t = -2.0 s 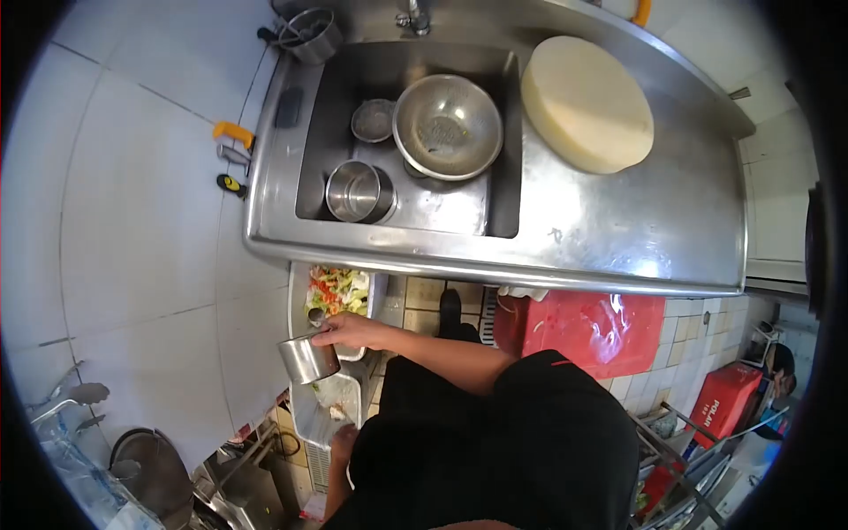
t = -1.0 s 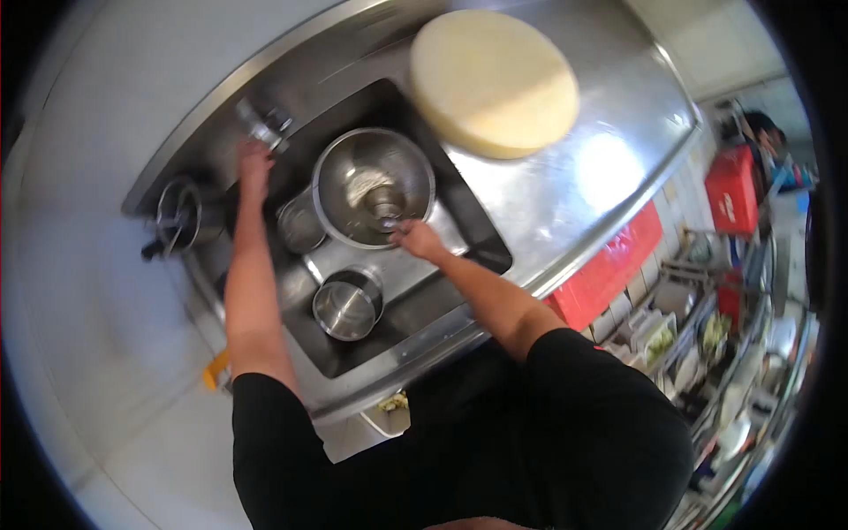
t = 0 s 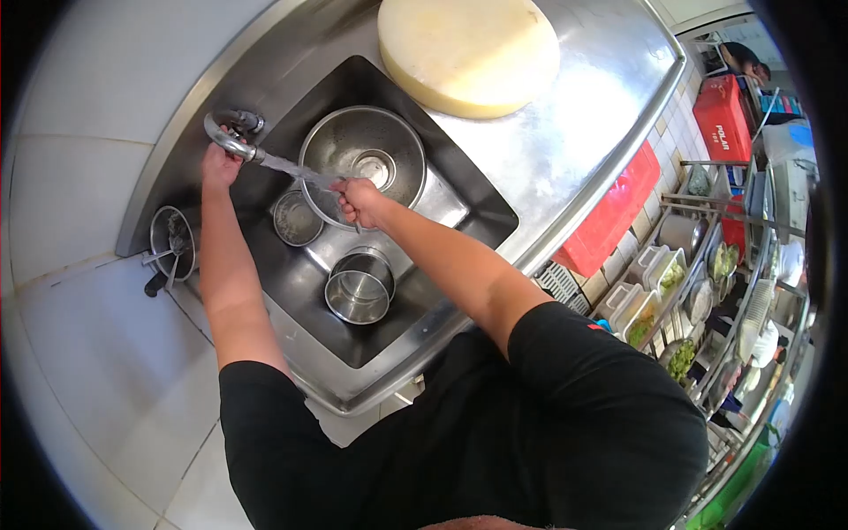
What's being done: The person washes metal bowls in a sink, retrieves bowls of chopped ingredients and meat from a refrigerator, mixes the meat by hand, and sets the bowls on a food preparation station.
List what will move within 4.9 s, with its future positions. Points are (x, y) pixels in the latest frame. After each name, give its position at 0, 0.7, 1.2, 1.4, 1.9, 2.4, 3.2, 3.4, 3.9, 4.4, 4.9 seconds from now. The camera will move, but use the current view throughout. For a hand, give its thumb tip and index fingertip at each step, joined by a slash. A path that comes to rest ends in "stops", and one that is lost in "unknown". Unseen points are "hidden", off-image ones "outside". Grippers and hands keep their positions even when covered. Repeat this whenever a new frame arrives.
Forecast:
metal spoon: (347, 201) (337, 199) (375, 188) (430, 189) (454, 232) (494, 228) (395, 179) (395, 183) (394, 194) (393, 206) (390, 198)
empty straight-sided steel pot: (358, 293) (358, 293) (358, 293) (358, 293) (358, 293) (358, 293) (358, 293) (358, 293) (354, 288) (361, 189) (354, 192)
right hand: (341, 187)/(332, 191) (333, 188)/(326, 187) (370, 190)/(362, 191) (429, 195)/(421, 196) (447, 238)/(447, 246) (490, 233)/(487, 236) (398, 189)/(397, 177) (391, 193)/(386, 181) (379, 298)/(373, 284) (384, 219)/(390, 204) (386, 214)/(385, 201)

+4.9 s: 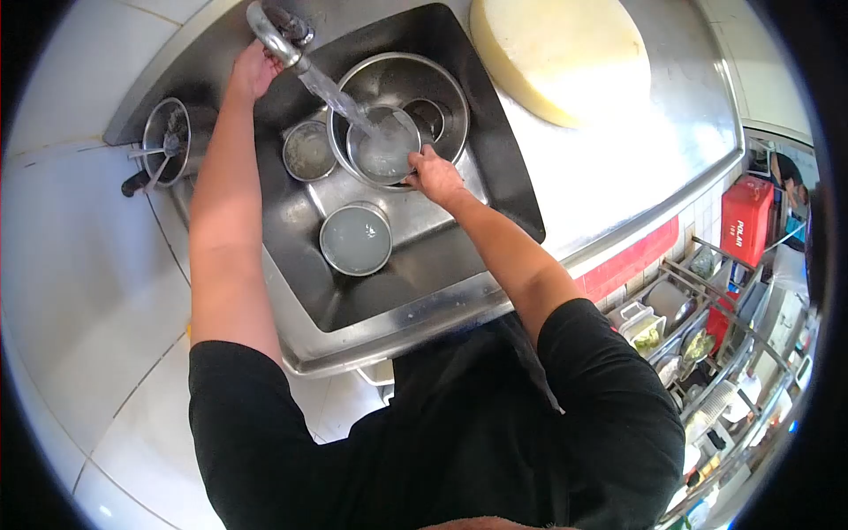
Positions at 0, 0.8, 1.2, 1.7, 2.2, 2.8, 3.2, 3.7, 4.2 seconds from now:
metal spoon: (428, 166) (437, 147) (674, 81) (462, 137) (411, 159) (402, 155) (709, 45) (543, 58) (406, 151)
empty straight-sided steel pot: (384, 144) (393, 148) outside (418, 132) (392, 139) (373, 162) hidden (462, 50) (371, 122)
right hand: (411, 180)/(416, 165) (416, 159)/(435, 147) (715, 37)/(694, 47) (442, 152)/(462, 140) (396, 181)/(416, 159) (388, 173)/(408, 158) unknown

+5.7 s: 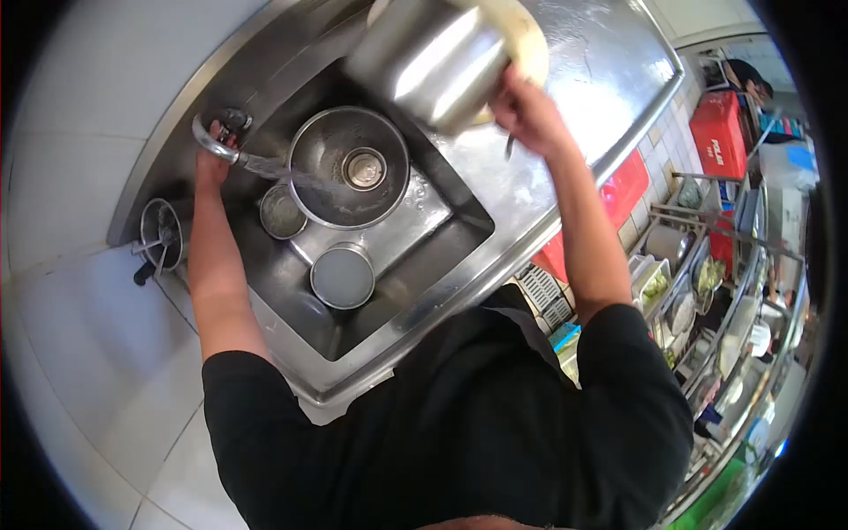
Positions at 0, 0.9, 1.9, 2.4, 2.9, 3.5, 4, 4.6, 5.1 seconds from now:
metal spoon: (510, 140) (368, 195) (500, 219) (570, 236) (611, 303) (629, 339) (667, 302) (709, 211) hidden
empty straight-sided steel pot: (431, 62) (337, 188) (340, 184) (347, 192) (347, 192) (347, 192) hidden hidden hidden
left hand: (214, 126)/(220, 126) (214, 123)/(221, 131) (211, 134)/(217, 127) (262, 122)/(254, 112) (433, 212)/(408, 207) (644, 181)/(647, 168) (708, 180)/(710, 173) (742, 84)/(739, 70) (741, 46)/(742, 37)
right hand: (503, 68)/(499, 91) (370, 206)/(365, 190) (348, 210)/(352, 206) (573, 250)/(563, 246) (582, 376)/(577, 382) (630, 339)/(627, 336) (666, 303)/(663, 300) (709, 214)/(706, 213) (726, 184)/(725, 185)

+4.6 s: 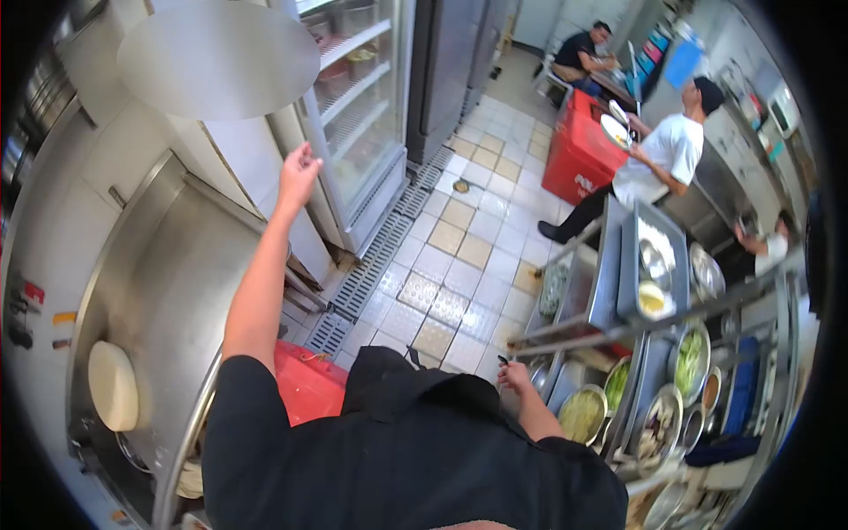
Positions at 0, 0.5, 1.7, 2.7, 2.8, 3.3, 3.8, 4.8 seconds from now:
metal spoon: (504, 360) hidden (485, 169) hidden hidden hidden hidden hidden
glass refrigerator door: (358, 113) (346, 63) (474, 30) (474, 30) (474, 30) (474, 30) (474, 30) (468, 54)
steel bowl of red onion: hidden (305, 34) (305, 31) (305, 23) (307, 18) (319, 14) (316, 16) hidden
left hand: (320, 162)/(307, 146) (312, 88)/(287, 80) (318, 44)/(313, 32) (315, 23)/(311, 21) (319, 17)/(316, 15) (333, 10)/(329, 8) (332, 7)/(322, 4) (332, 17)/(328, 9)
right hand: (502, 368)/(499, 367) (518, 296)/(516, 300) (478, 155)/(474, 157) (533, 145)/(525, 147) (534, 143)/(526, 145) (535, 136)/(527, 139) (534, 126)/(529, 131) (524, 144)/(524, 145)

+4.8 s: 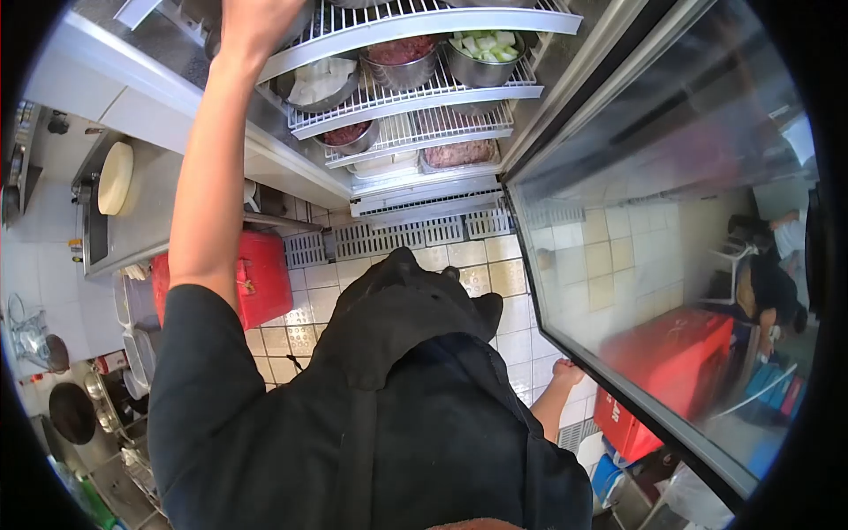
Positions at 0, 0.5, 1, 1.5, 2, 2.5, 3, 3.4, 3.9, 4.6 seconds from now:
glass refrigerator door: (662, 232) (631, 220) (610, 229) (603, 223) (620, 219) (622, 225) (621, 226) (619, 224) (615, 224) (632, 226)
left hand: outside (380, 49)/(378, 35) outside (339, 14)/(332, 7) (341, 25)/(349, 9) (379, 8)/outside (368, 7)/outside (362, 5)/outside (358, 2)/outside (377, 5)/outside

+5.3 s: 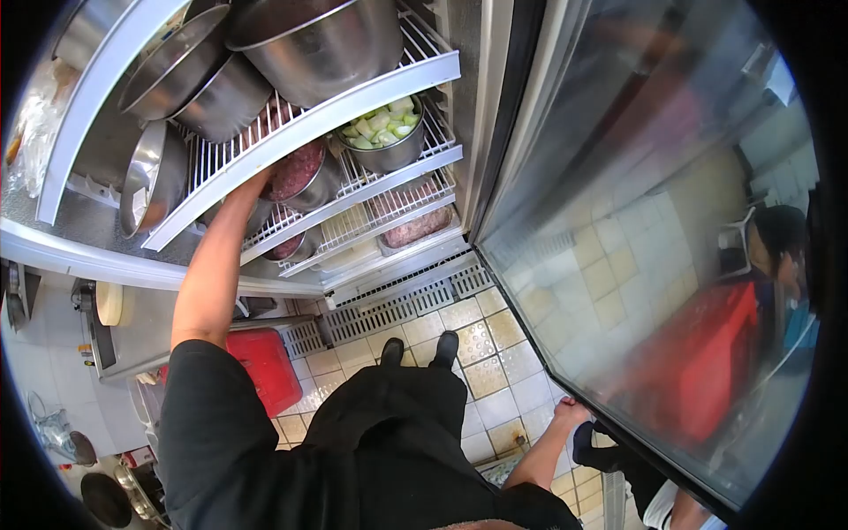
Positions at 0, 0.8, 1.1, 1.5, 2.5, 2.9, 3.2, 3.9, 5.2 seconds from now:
metal spoon: hidden hidden hidden hidden (306, 362) (300, 381) (293, 384) (373, 416) (500, 408)
glass refrigerator door: (643, 252) (654, 249) (660, 244) (659, 240) outside outside (465, 521) (563, 464) (650, 304)
small steel pot of chopped red chili: hidden (327, 139) (321, 153) (295, 179) (306, 356) (283, 369) (279, 376) (359, 403) (490, 391)
left hand: (277, 133)/(277, 108) (308, 156)/(303, 142) (307, 167)/(305, 154) (306, 211)/(294, 206) (307, 388)/(298, 384) (288, 400)/(279, 397) (284, 402)/(278, 400) (346, 429)/(345, 425) (309, 294)/(309, 282)
right hand: (595, 398)/(587, 393) (606, 385)/(600, 386) (602, 385)/(596, 388) (596, 388)/(592, 391) (318, 376)/(315, 361) (310, 388)/(309, 370) (396, 413)/(400, 395) (455, 437)/(463, 418) (506, 412)/(500, 390)

